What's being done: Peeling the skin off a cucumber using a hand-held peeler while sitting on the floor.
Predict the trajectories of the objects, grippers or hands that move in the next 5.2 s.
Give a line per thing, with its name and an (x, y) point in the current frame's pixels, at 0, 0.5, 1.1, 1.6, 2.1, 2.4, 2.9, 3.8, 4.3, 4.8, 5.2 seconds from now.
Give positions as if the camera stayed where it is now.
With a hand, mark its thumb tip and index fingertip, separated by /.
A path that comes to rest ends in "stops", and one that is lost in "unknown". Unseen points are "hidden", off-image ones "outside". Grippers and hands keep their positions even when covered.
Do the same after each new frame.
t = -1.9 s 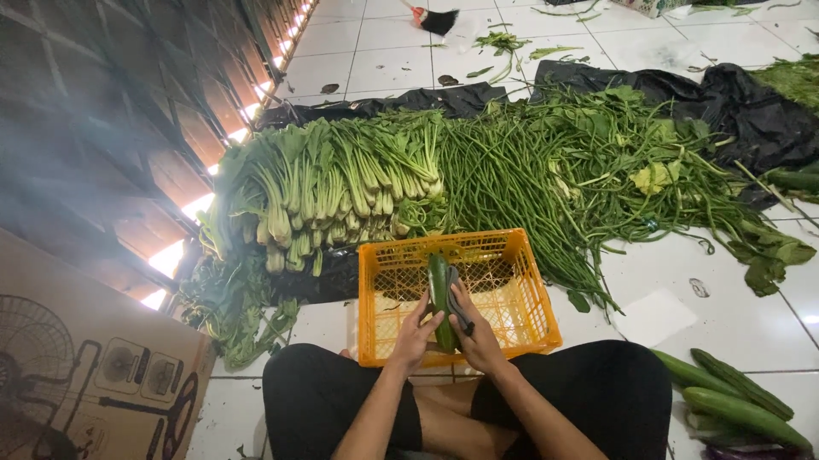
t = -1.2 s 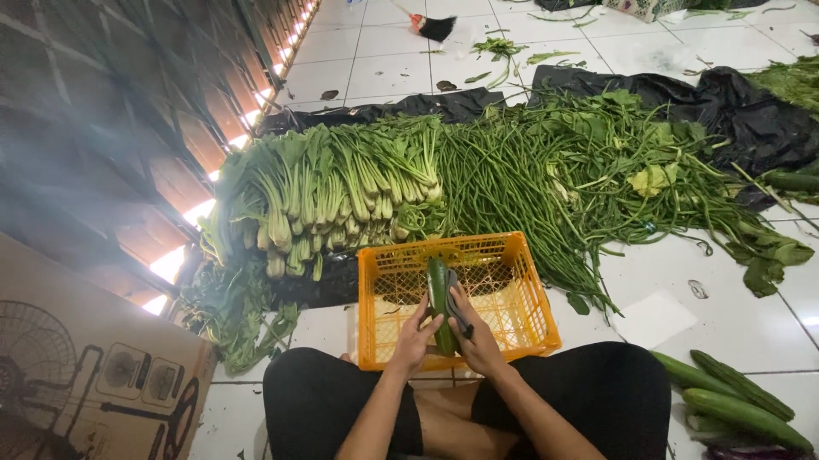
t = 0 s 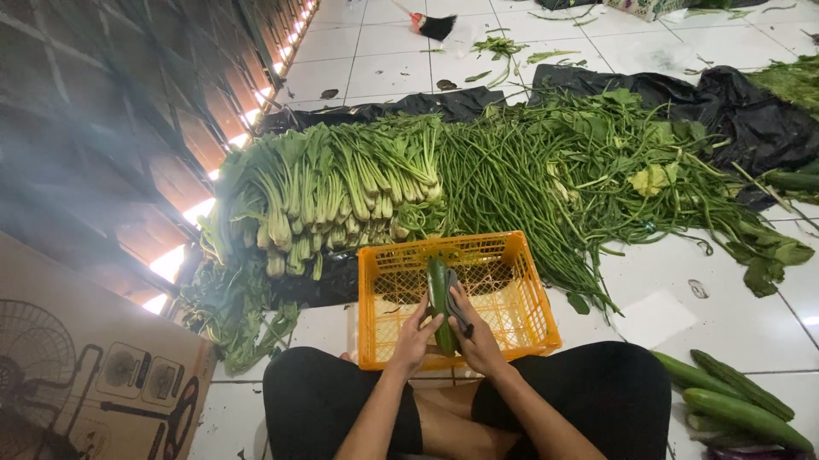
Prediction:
left hand: (446, 317)/(429, 293) (440, 314)/(426, 294) (445, 314)/(429, 292) (429, 323)/(429, 299) (431, 326)/(430, 300) (429, 323)/(430, 299) (432, 315)/(419, 290) (428, 317)/(418, 293) stops

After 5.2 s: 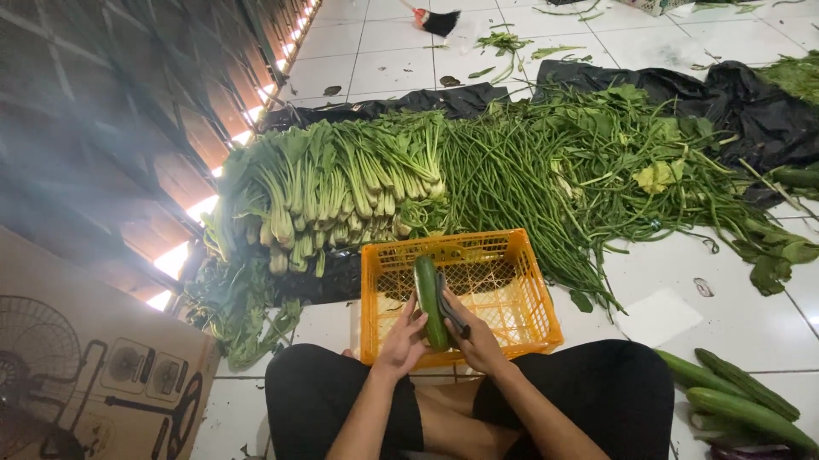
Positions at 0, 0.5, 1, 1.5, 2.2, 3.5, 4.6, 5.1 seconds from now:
green cucumber: (430, 302) (430, 303) (428, 302) (391, 304) (439, 289) (432, 289) stops
grey hand-held peeler: (449, 305) (449, 307) (449, 306) (449, 314) (458, 291) (447, 298) (440, 303) (440, 304)
left hand: (426, 315)/(417, 291) (427, 316)/(418, 290) (427, 314)/(415, 293) (382, 315)/(385, 295) (437, 295)/(430, 276) (433, 305)/(429, 284) (424, 299)/(421, 279) (421, 299)/(420, 281)
right hand: (446, 322)/(442, 291) (447, 321)/(442, 291) (447, 323)/(440, 293) (450, 324)/(445, 296) (452, 302)/(450, 283) (453, 328)/(440, 289) (442, 327)/(426, 298) (457, 336)/(430, 298)

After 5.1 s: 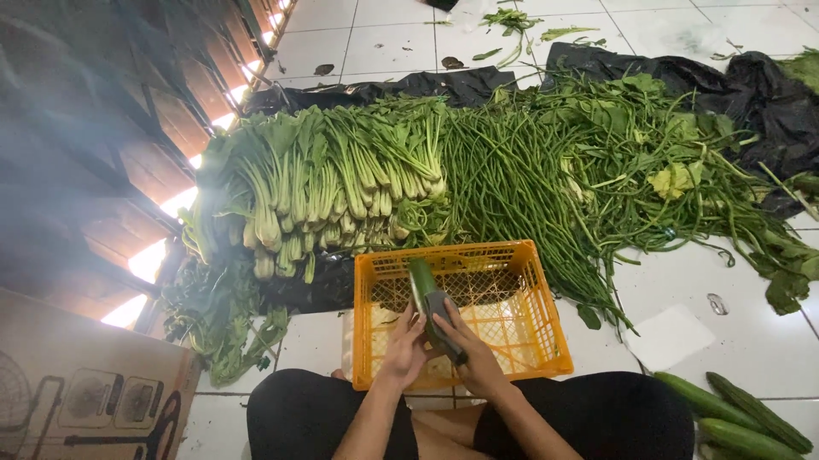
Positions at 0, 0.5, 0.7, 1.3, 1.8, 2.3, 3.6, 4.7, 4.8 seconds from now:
right hand: (460, 359)/(432, 318) (445, 349)/(436, 311) (445, 350)/(436, 311) (445, 351)/(437, 311) (444, 343)/(437, 310) (447, 350)/(438, 310) (449, 342)/(440, 307) (455, 339)/(442, 302) (450, 346)/(434, 309)

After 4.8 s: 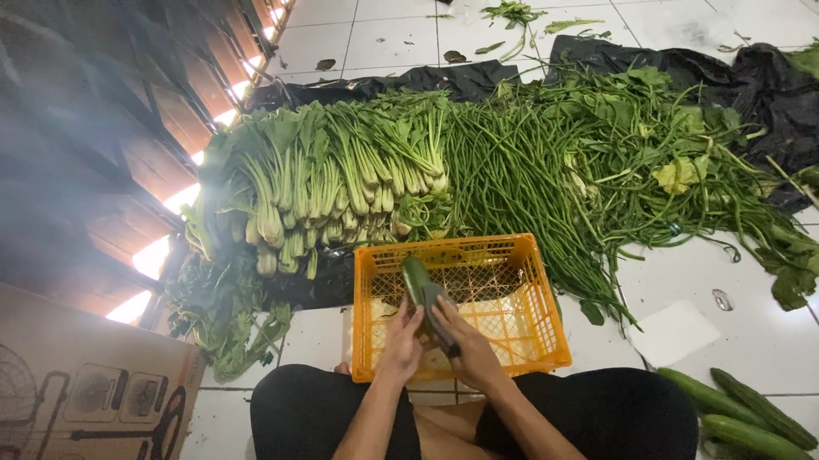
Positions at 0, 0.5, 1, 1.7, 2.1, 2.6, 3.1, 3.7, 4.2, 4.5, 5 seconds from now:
green cucumber: (421, 299) (420, 299) (421, 301) (422, 300) (427, 303) (437, 307) (431, 306) (431, 305) (427, 300) (443, 309) (439, 309)
grey hand-held peeler: (440, 318) (439, 317) (438, 319) (443, 316) (446, 313) (454, 309) (450, 310) (450, 309) (444, 316) (456, 305) (450, 309)
left hand: (420, 311)/(414, 293) (423, 313)/(417, 290) (418, 312)/(410, 292) (420, 312)/(416, 291) (425, 314)/(421, 293) (432, 321)/(427, 297) (426, 317)/(424, 296) (427, 317)/(424, 295) (429, 317)/(422, 293) (439, 324)/(433, 295) (437, 323)/(429, 296)
right hand: (450, 342)/(432, 305) (452, 343)/(434, 305) (442, 342)/(429, 309) (446, 347)/(434, 305) (441, 336)/(438, 303) (446, 325)/(445, 298) (444, 327)/(440, 300) (443, 329)/(441, 301) (448, 337)/(436, 306) (449, 329)/(446, 296) (452, 337)/(441, 302)

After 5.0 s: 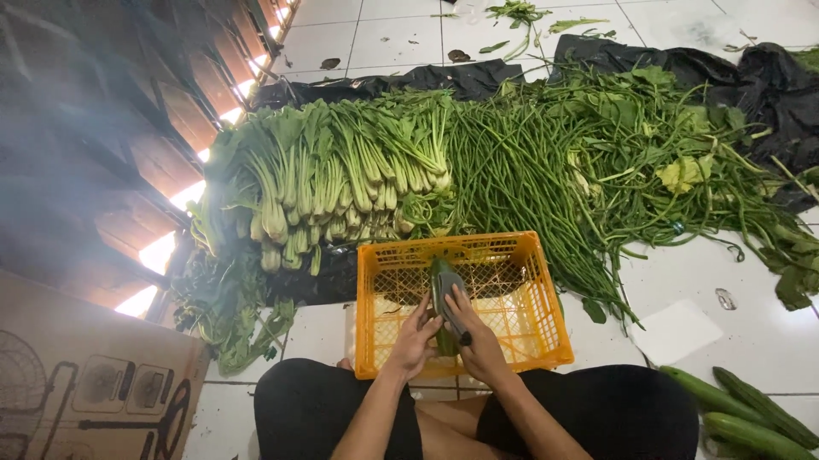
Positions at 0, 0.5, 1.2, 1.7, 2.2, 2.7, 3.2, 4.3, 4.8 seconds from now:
green cucumber: (443, 305) (445, 305) (441, 305) (437, 300) (433, 298) (433, 299) (427, 296) (450, 309) (452, 312)
grey hand-held peeler: (453, 305) (457, 306) (455, 304) (446, 309) (446, 309) (446, 309) (444, 315) (467, 298) (470, 297)
left hand: (441, 319)/(432, 293) (443, 321)/(437, 293) (440, 320)/(432, 293) (433, 317)/(425, 292) (430, 314)/(423, 289) (431, 314)/(424, 290) (420, 309)/(416, 288) (449, 317)/(438, 291) (449, 319)/(441, 291)
right hand: (456, 333)/(444, 299) (453, 326)/(448, 298) (448, 327)/(445, 296) (447, 330)/(438, 303) (458, 339)/(438, 303) (456, 341)/(437, 303) (456, 347)/(432, 310) (454, 316)/(456, 287) (460, 309)/(463, 280)

